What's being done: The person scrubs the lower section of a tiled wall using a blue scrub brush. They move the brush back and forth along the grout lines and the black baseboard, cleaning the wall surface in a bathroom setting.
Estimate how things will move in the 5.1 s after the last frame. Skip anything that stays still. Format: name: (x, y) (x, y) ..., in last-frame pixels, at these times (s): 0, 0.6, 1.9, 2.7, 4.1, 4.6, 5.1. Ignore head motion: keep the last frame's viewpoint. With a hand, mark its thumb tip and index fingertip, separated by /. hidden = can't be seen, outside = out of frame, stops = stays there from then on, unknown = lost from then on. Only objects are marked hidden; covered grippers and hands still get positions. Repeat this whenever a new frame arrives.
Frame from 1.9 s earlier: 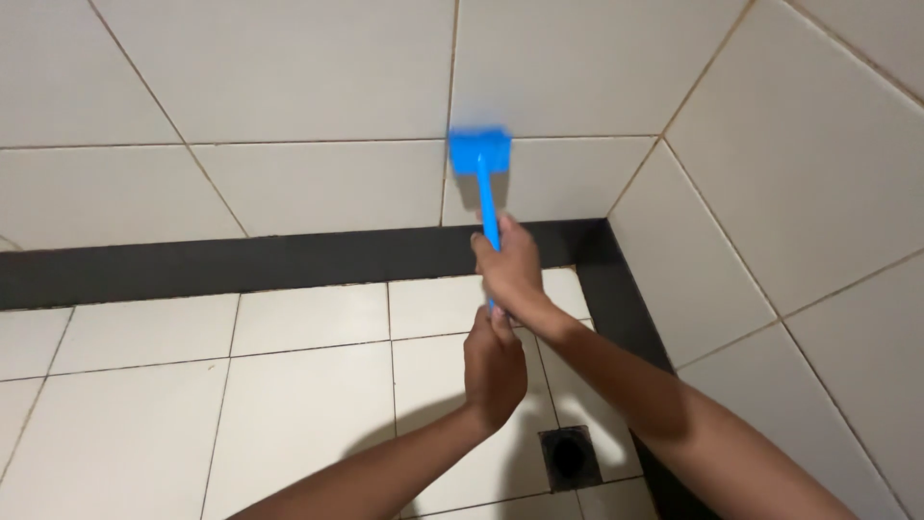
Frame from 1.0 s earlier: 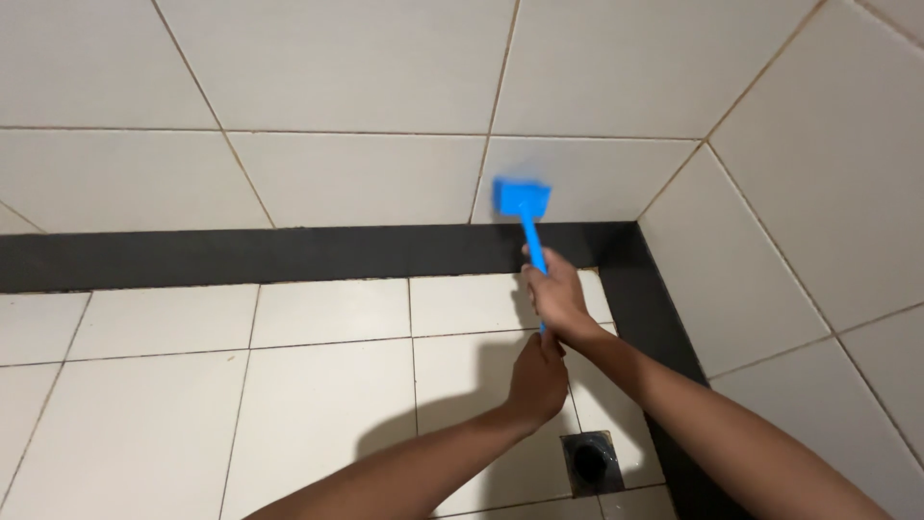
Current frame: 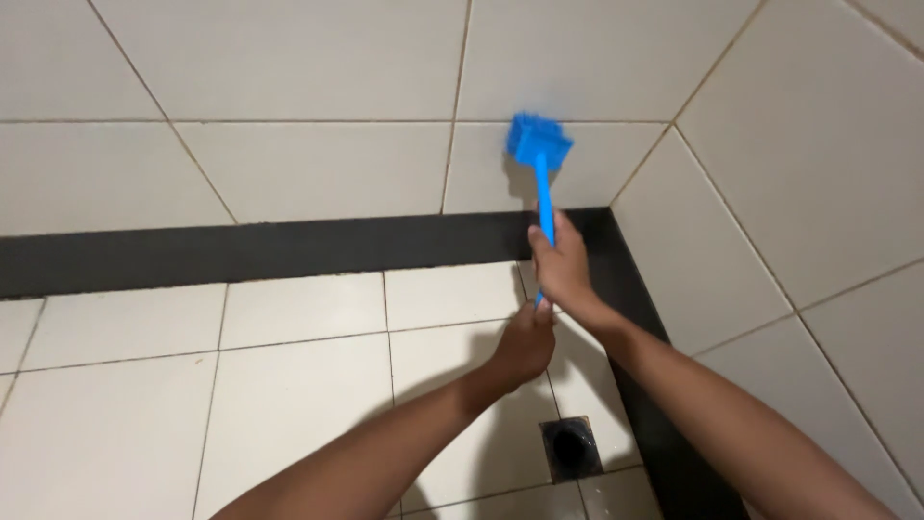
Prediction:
blue long-handled scrub brush: (546, 211) (564, 204) (567, 211) (534, 225) (557, 224) (527, 240) (559, 227)
left hand: (547, 298)/(550, 324) (543, 291)/(539, 318) (517, 293)/(500, 297) (466, 284)/(446, 287) (467, 294)/(480, 275) (457, 287)/(446, 283) (472, 285)/(474, 270)
right hand: (532, 228)/(532, 211) (545, 221)/(543, 204) (551, 217)/(542, 214) (518, 224)/(514, 225) (534, 230)/(535, 223) (499, 246)/(501, 246) (538, 231)/(539, 222)

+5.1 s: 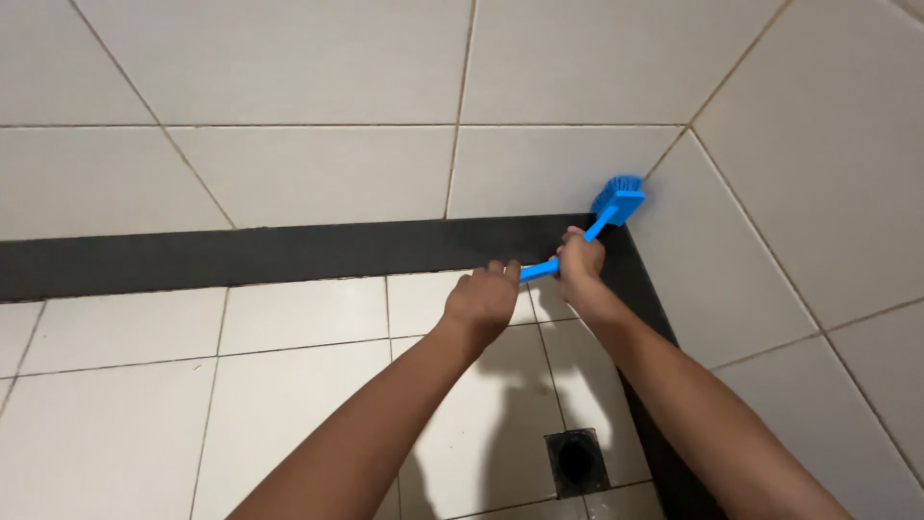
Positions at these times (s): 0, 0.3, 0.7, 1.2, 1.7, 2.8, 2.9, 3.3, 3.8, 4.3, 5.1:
blue long-handled scrub brush: (591, 234) (606, 218) (594, 202) (566, 167) (573, 190) (588, 180) (594, 177) (599, 174) (611, 159) (626, 125) (616, 107)
left hand: (503, 290)/(504, 275) (513, 282)/(512, 271) (515, 310)/(512, 297) (554, 285)/(547, 310) (558, 300)/(544, 317) (537, 279)/(523, 279) (533, 273)/(518, 279) (526, 264)/(514, 269) (525, 241)/(524, 235) (542, 239)/(539, 230) (597, 247)/(583, 257)
right hand: (567, 237)/(568, 228) (587, 213)/(582, 214) (573, 211)/(576, 205) (544, 179)/(546, 164) (554, 202)/(549, 191) (568, 189)/(563, 186) (574, 183)/(570, 178) (579, 179)/(575, 174) (591, 163)/(586, 155) (599, 120)/(594, 132) (597, 122)/(600, 124)

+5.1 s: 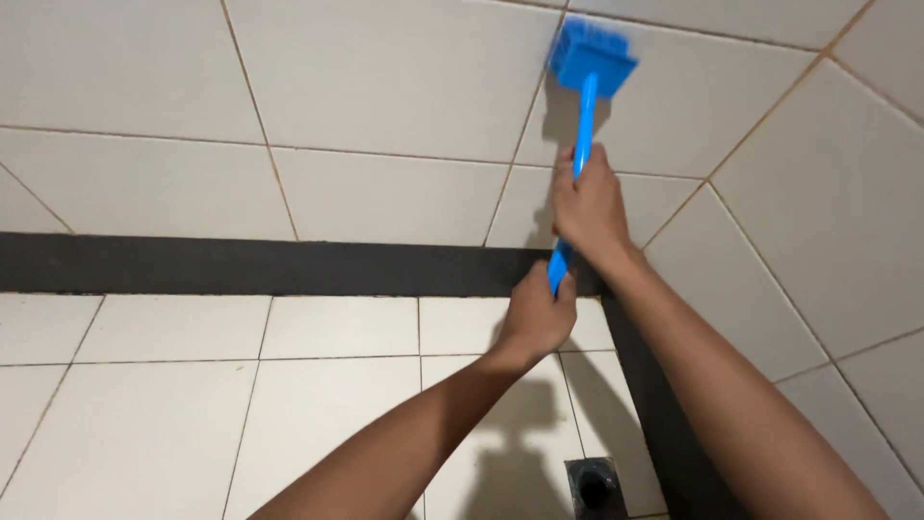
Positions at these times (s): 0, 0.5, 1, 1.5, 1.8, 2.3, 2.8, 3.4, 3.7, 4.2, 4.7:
blue long-handled scrub brush: (583, 144) (609, 126) (636, 136) (583, 152) (541, 176) (592, 169) (569, 217) (590, 210) (575, 214) (581, 178) (589, 171)
left hand: (570, 278)/(557, 287) (587, 260)/(576, 261) (587, 253)/(572, 260) (564, 268)/(553, 279) (519, 285)/(507, 293) (539, 270)/(521, 283) (507, 293)/(511, 276) (527, 308)/(531, 285) (529, 313)/(528, 314) (559, 287)/(555, 314) (576, 283)/(578, 298)
right hand: (565, 159)/(568, 160) (592, 140)/(589, 134) (614, 143)/(611, 143) (571, 157)/(567, 160) (531, 180)/(527, 180) (572, 168)/(567, 184) (555, 208)/(552, 216) (572, 209)/(569, 225) (563, 215)/(559, 213) (585, 182)/(563, 159) (594, 175)/(555, 171)

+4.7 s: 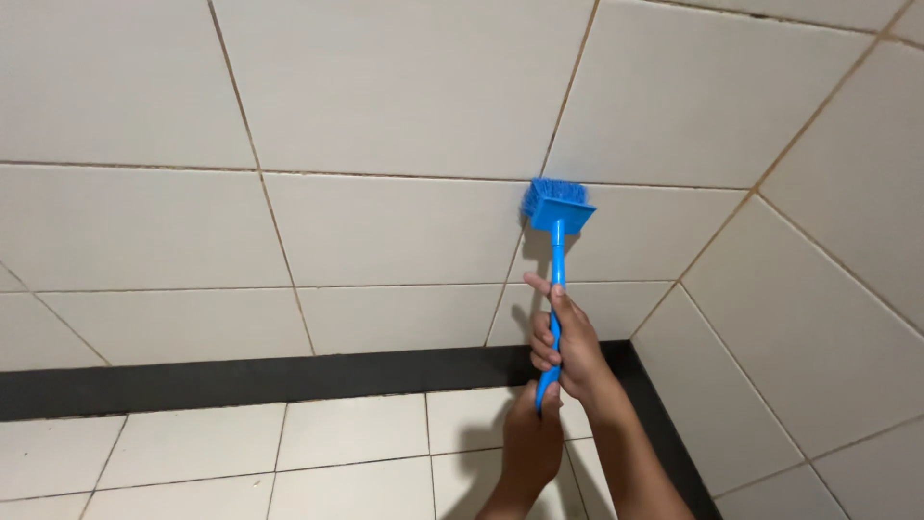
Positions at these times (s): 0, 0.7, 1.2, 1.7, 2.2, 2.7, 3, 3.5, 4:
blue long-handled scrub brush: (557, 279) (594, 259) (595, 267) (596, 267) (573, 263) (572, 262) (571, 260) (521, 274) (595, 273)
left hand: (554, 386)/(558, 400) (560, 359)/(558, 382) (560, 365)/(553, 387) (552, 370)/(551, 384) (528, 375)/(538, 367) (528, 373)/(538, 357) (531, 378)/(540, 365) (541, 390)/(552, 397) (596, 379)/(600, 403)
right hand: (560, 286)/(526, 278) (598, 283)/(592, 249) (598, 282)/(604, 249) (598, 277)/(607, 248) (575, 274)/(585, 243) (574, 272)/(584, 241) (569, 272)/(581, 241) (519, 294)/(528, 254) (599, 282)/(587, 267)

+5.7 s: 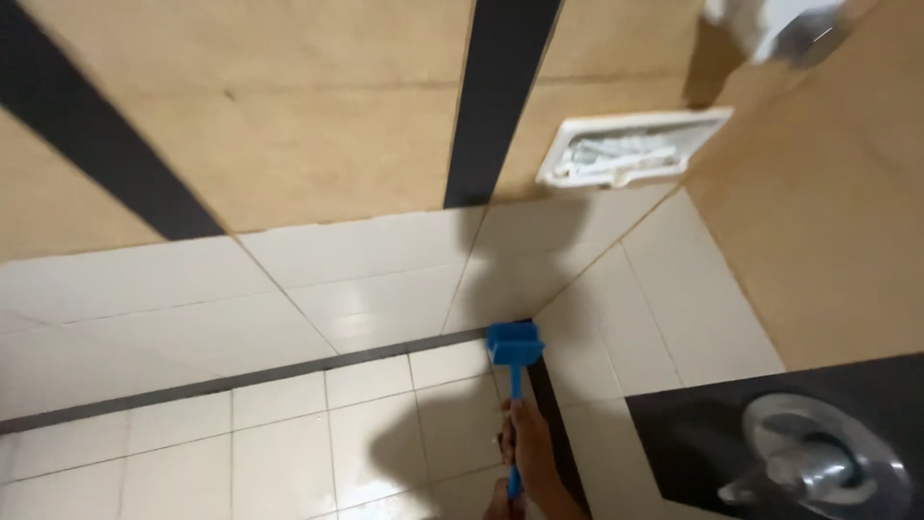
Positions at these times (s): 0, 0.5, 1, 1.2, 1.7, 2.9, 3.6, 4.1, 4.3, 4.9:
blue long-handled scrub brush: (515, 396) (540, 390) (548, 367) (538, 371) (502, 388) (518, 367) (536, 358) (548, 354) (543, 363) (569, 354)
right hand: (518, 408)/(503, 418) (547, 406)/(536, 415) (554, 371)/(546, 398) (543, 376)/(534, 403) (501, 387)/(498, 413) (521, 370)/(514, 395) (544, 362)/(538, 391) (554, 359)/(546, 385) (550, 366)/(543, 394) (575, 358)/(564, 387)

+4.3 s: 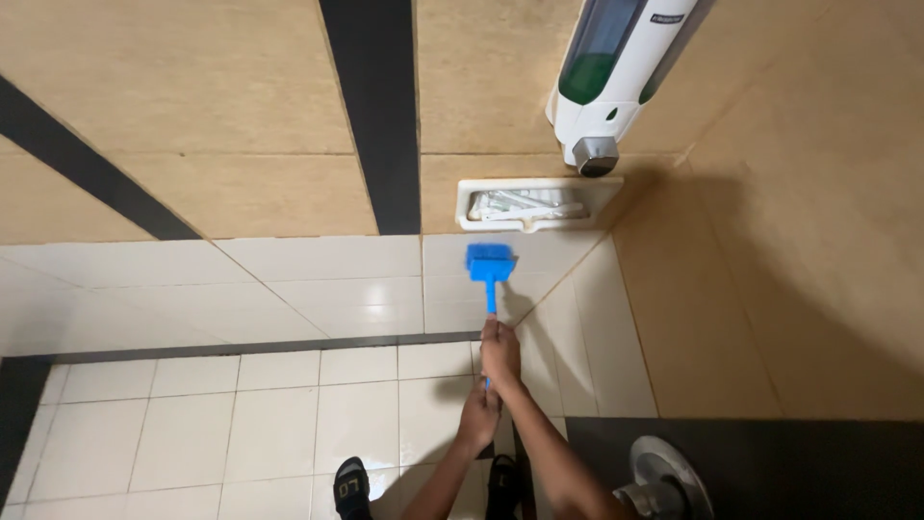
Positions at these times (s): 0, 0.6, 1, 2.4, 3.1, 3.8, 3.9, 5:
blue long-handled scrub brush: (491, 309) (514, 305) (503, 317) (517, 322) (518, 324) (530, 325) (544, 323) (501, 325)
left hand: (494, 385)/(502, 386) (507, 385)/(509, 369) (501, 391)/(501, 379) (498, 382)/(491, 380) (482, 386)/(485, 376) (493, 391)/(492, 371) (505, 388)/(505, 370) (483, 387)/(483, 381)
right hand: (491, 315)/(482, 340) (513, 311)/(499, 337) (505, 319)/(494, 343) (527, 314)/(507, 336) (527, 318)/(506, 339) (536, 314)/(523, 331) (547, 311)/(536, 328) (503, 318)/(491, 328)

